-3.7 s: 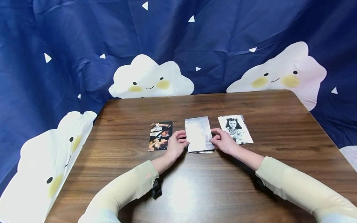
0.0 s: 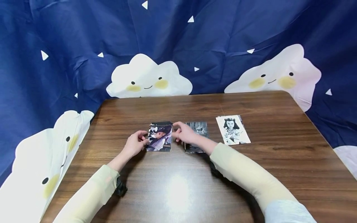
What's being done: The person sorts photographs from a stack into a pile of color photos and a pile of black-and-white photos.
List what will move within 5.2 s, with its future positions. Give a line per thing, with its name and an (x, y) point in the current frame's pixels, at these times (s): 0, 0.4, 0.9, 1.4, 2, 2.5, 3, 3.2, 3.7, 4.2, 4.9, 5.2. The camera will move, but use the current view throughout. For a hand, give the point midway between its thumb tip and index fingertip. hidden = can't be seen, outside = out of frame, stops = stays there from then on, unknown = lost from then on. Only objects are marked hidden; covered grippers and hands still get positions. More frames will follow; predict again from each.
black-and-white photo of an indoor scene: (197, 134) (197, 134) (197, 134) (197, 134) (197, 137) (197, 136) (198, 135) (198, 135) (204, 130) (217, 125) (232, 128) (234, 129)
left hand: (153, 136) (171, 135) (189, 140) (192, 140) (192, 139) (191, 140) (191, 140) (191, 140) (198, 134) (211, 129) (224, 131) (226, 132)
right hand: (177, 129) (204, 123) (215, 135) (213, 135) (213, 134) (214, 134) (213, 133) (212, 133) (220, 126) (232, 124) (246, 127) (248, 128)

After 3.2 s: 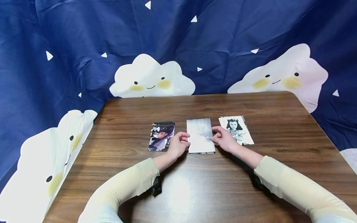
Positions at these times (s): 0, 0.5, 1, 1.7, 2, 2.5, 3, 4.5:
black-and-white photo of an indoor scene: (200, 136) (207, 130) (220, 126) (235, 129) stops
left hand: (194, 141) (200, 135) (214, 130) (227, 132) (229, 133) (228, 134) (230, 133) (196, 139)
right hand: (215, 134) (223, 127) (235, 124) (249, 128) (251, 129) (249, 130) (248, 131) (214, 139)

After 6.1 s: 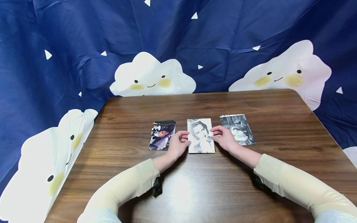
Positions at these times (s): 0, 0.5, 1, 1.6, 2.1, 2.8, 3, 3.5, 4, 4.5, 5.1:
black-and-white close-up portrait photo of a woman: (201, 136) (202, 135) (202, 134) (208, 132) (221, 128) (239, 129) stops
left hand: (194, 138) (195, 137) (194, 136) (199, 134) (213, 131) (232, 132) (233, 134) (232, 135) (232, 135) (227, 132) (194, 138)
right hand: (215, 134) (215, 132) (215, 130) (223, 128) (236, 125) (252, 125) (252, 127) (250, 129) (249, 129) (248, 126) (223, 134)

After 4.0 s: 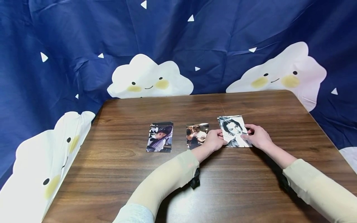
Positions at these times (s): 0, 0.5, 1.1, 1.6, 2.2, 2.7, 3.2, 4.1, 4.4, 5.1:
warm-toned color photo of a couple: (197, 136) (197, 136) (197, 136) (197, 136) (198, 138) (198, 137) (199, 136) (188, 135) (181, 135) (163, 135)
left hand: (229, 136) (224, 133) (191, 139) (196, 142) (196, 142) (196, 142) (193, 140) (184, 140) (177, 139) (158, 138)
right hand: (246, 130) (245, 127) (220, 135) (213, 140) (213, 137) (213, 136) (214, 135) (204, 134) (197, 134) (179, 136)

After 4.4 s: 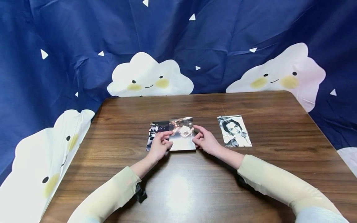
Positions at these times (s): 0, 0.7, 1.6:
warm-toned color photo of a couple: (182, 134) (163, 134) (161, 136)
left hand: (177, 138) (158, 137) (155, 138)
right hand: (197, 133) (179, 135) (174, 136)

